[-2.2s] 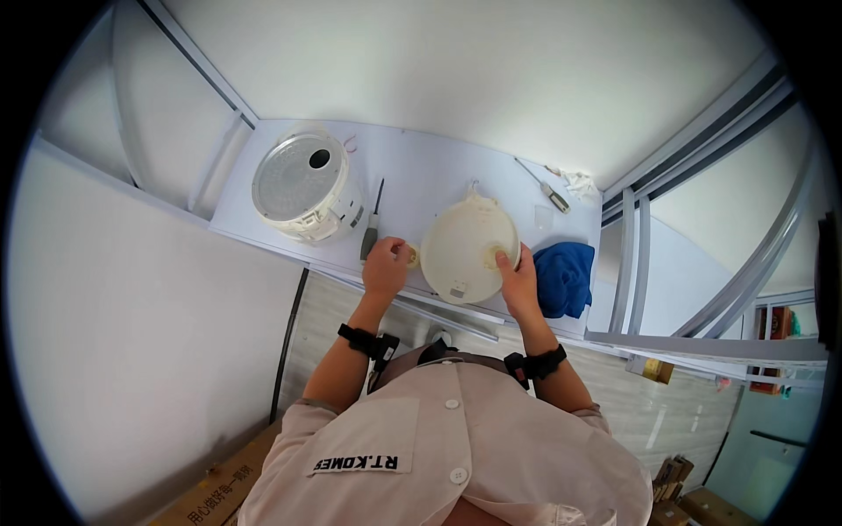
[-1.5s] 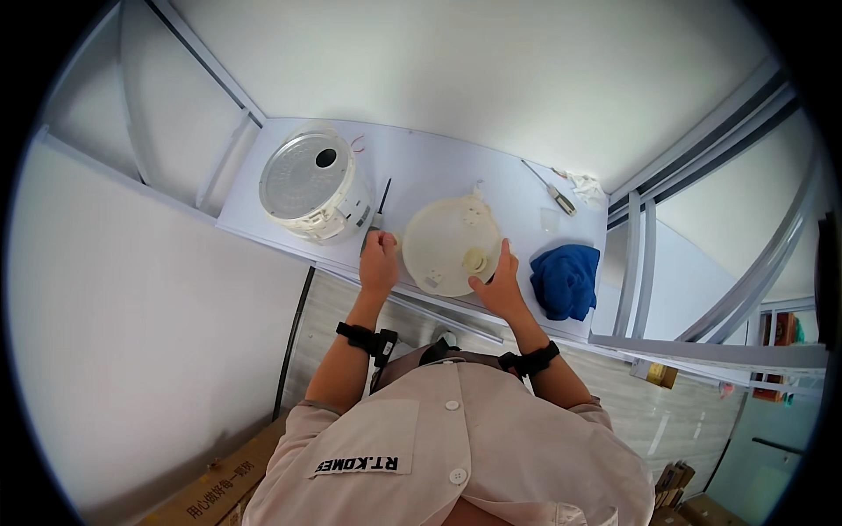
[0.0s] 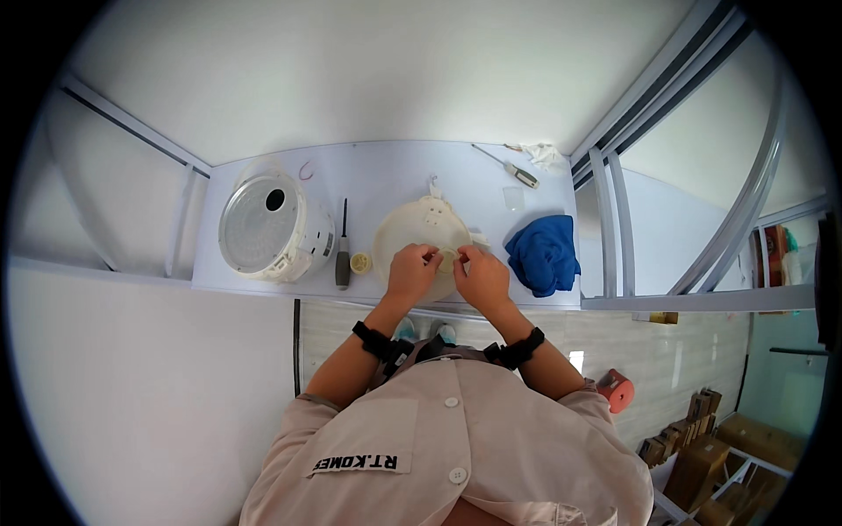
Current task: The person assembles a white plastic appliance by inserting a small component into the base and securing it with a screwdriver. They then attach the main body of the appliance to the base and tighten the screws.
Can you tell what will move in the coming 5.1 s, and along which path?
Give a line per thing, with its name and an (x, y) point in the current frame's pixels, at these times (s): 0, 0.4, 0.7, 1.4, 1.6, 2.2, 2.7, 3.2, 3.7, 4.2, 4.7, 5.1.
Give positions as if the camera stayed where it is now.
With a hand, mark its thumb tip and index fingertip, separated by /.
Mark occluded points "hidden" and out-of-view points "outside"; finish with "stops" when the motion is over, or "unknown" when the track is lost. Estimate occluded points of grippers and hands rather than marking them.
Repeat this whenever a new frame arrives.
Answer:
small round cream valve cap: (360, 263) (360, 263) (360, 263) (360, 263) (360, 263) (360, 263) (360, 263) (360, 263) (360, 263) (347, 259) (367, 238) (449, 252)
left hand: (440, 255)/(434, 251) (447, 256)/(440, 250) (444, 253)/(439, 250) (443, 254)/(441, 251) (444, 253)/(441, 252) (444, 253)/(442, 251) (439, 265)/(446, 250) (444, 274)/(447, 251) (445, 271)/(444, 244) (367, 275)/(363, 251) (414, 264)/(406, 233) (463, 281)/(464, 244)
right hand: (458, 262)/(460, 254) (461, 261)/(462, 257) (460, 260)/(462, 259) (461, 252)/(476, 236) (457, 252)/(475, 237) (460, 251)/(473, 231) (461, 263)/(470, 230) (455, 268)/(471, 226) (455, 266)/(472, 224) (460, 251)/(476, 219) (459, 250)/(466, 225) (475, 261)/(465, 242)

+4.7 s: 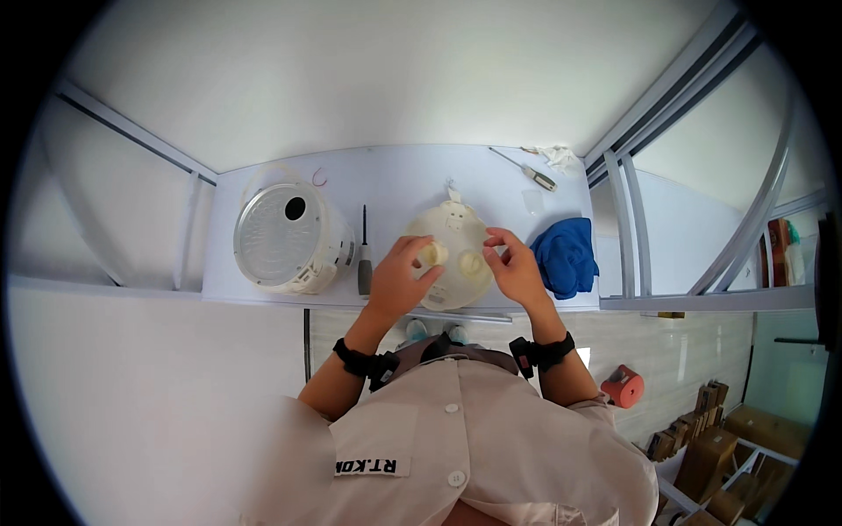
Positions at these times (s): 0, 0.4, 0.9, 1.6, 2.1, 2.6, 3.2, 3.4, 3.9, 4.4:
small round cream valve cap: (430, 254) (490, 266) (489, 265) (489, 271) (488, 276) (488, 275) (481, 269) (478, 265) stops
left hand: (440, 271)/(431, 240) (490, 286)/(490, 250) (484, 282)/(484, 254) (480, 284)/(482, 259) (479, 294)/(483, 263) (480, 295)/(481, 265) (471, 294)/(459, 251) stops
right hand: (483, 255)/(488, 230) (501, 266)/(489, 247) (499, 267)/(488, 248) (494, 278)/(489, 257) (495, 290)/(491, 265) (493, 289)/(489, 262) (481, 284)/(481, 259) (481, 277)/(481, 253) (485, 276)/(483, 252) (479, 272)/(477, 250)

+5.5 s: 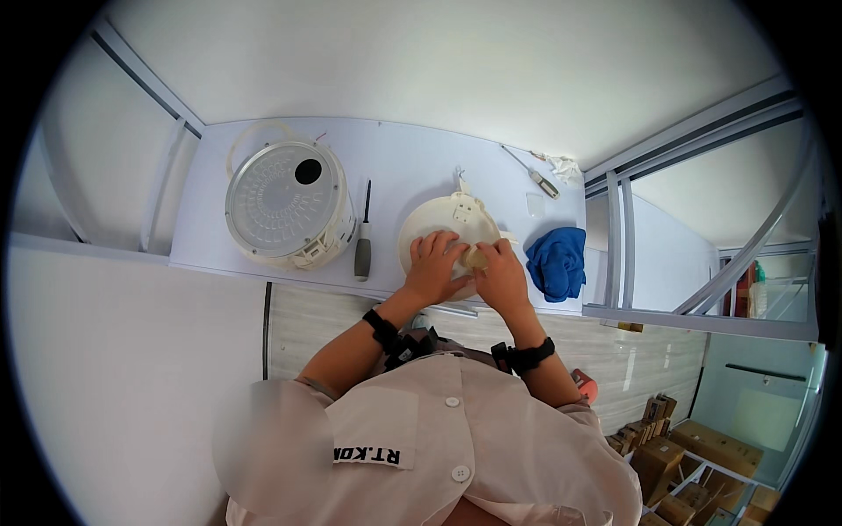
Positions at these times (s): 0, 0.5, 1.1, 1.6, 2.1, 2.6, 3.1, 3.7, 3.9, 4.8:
curved white plastic handle: (484, 210) (484, 210) (484, 210) (484, 210) (484, 210) (484, 210) (484, 210) (484, 210) (484, 210) (469, 203)
left hand: (468, 279)/(465, 248) (468, 276)/(465, 248) (465, 276)/(464, 249) (464, 277)/(464, 249) (462, 271)/(465, 247) (473, 274)/(470, 244) (472, 274)/(471, 249) (470, 275)/(472, 246) (469, 274)/(473, 245) (425, 242)/(429, 222)
right hand: (479, 270)/(479, 246) (476, 271)/(482, 248) (471, 267)/(475, 251) (468, 267)/(480, 255) (466, 265)/(482, 255) (493, 257)/(508, 246) (488, 271)/(494, 252) (503, 251)/(504, 229) (502, 249)/(500, 226) (478, 238)/(480, 214)

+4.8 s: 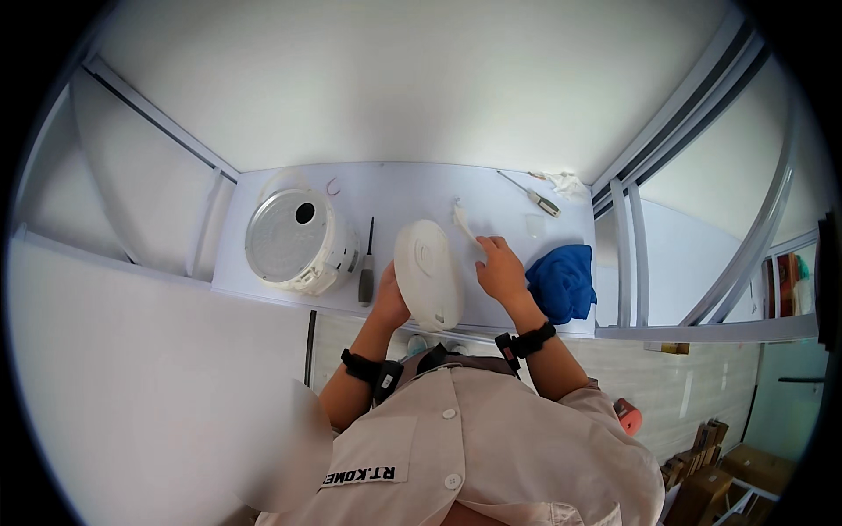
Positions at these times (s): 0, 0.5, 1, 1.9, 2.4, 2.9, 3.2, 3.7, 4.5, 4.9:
round white plastic lid: (429, 275) (417, 279) (424, 271) (433, 267) (440, 282) (447, 287) (439, 274) (441, 282) stops
curved white plastic handle: (467, 230) (464, 232) (481, 242) (467, 288) (459, 307) (454, 308) (456, 276) (457, 274) (455, 277) (470, 273)
left hand: (417, 269)/(423, 251) (371, 271)/(393, 249) (371, 261)/(407, 240) (402, 257)/(389, 242) (414, 262)/(405, 245) (420, 266)/(412, 246) (405, 267)/(396, 241) (409, 275)/(401, 249) (416, 275)/(408, 247) (417, 278)/(408, 250)
right hand: (480, 264)/(480, 240) (482, 249)/(483, 232) (470, 260)/(484, 263) (477, 282)/(481, 271) (459, 326)/(472, 298) (446, 325)/(460, 303) (436, 324)/(440, 309) (434, 329)/(433, 319) (439, 326)/(437, 318) (439, 328)/(440, 320)

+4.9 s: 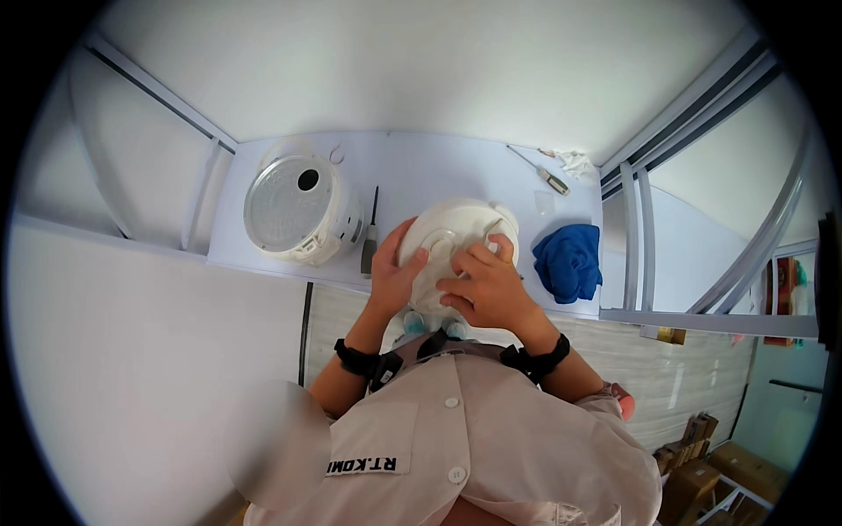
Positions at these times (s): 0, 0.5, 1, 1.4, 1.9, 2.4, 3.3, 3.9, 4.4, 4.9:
round white plastic lid: (455, 256) (451, 241) (444, 242) (437, 245) (445, 249) (447, 249) (447, 253) (449, 239) stops
curved white plastic handle: (480, 246) (502, 242) (471, 253) (451, 259) (452, 274) (454, 270) (456, 265) hidden hidden hidden
left hand: (424, 249)/(415, 220) (413, 247)/(404, 213) (427, 266)/(408, 227) (447, 265)/(411, 231) (452, 269)/(412, 243) (453, 264)/(413, 248) (449, 278)/(429, 266) (436, 291)/(441, 291) (439, 293)/(446, 286) (387, 263)/(386, 250)
right hand: (446, 302)/(448, 294) (460, 253)/(505, 214) (444, 281)/(500, 211) (437, 278)/(472, 214) (463, 258)/(472, 224) (465, 260)/(470, 230) (451, 277)/(456, 259) (464, 292)/(462, 290) (469, 289)/(464, 286) (462, 290)/(461, 281)

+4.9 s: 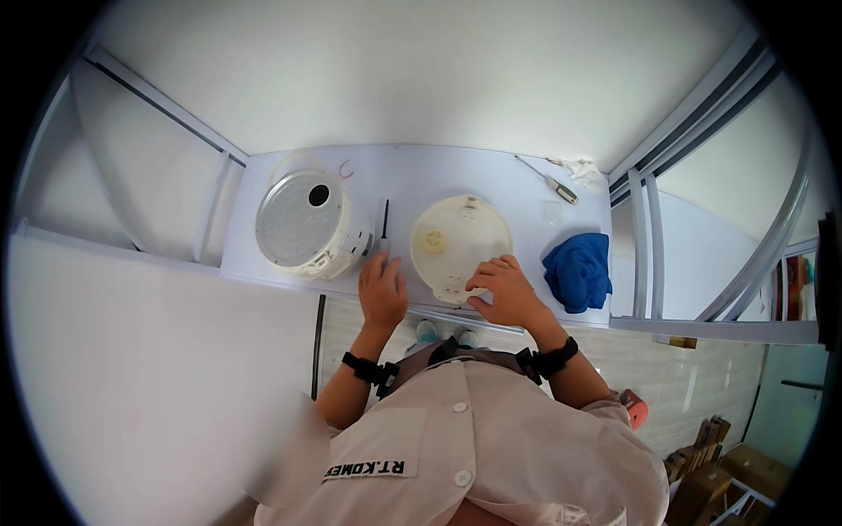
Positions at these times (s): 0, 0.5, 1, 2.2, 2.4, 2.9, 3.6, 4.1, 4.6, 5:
gray-handled screwdriver with black shaft: (383, 246) (382, 250) (389, 251) (590, 301) (597, 307) (603, 303) (568, 301) (568, 313) (568, 302) (514, 284)
tiny metal screw: hidden hidden hidden (528, 279) (525, 275) (539, 280) (484, 247) (479, 274) (482, 295) hidden
left hand: (399, 275)/(399, 262) (397, 277)/(400, 268) (404, 282)/(405, 277) (525, 293)/(530, 286) (522, 288)/(524, 284) (542, 280)/(542, 277) (478, 253)/(481, 244) (471, 274)/(479, 273) (479, 297)/(485, 293) (468, 300)/(472, 277)
right hand: (473, 301)/(472, 293) (464, 297)/(464, 293) (453, 292)/(452, 283) (569, 312)/(567, 291) (571, 316)/(570, 293) (572, 313)/(573, 290) (553, 314)/(559, 291) (567, 319)/(578, 293) (558, 294)/(595, 257) (513, 284)/(549, 261)

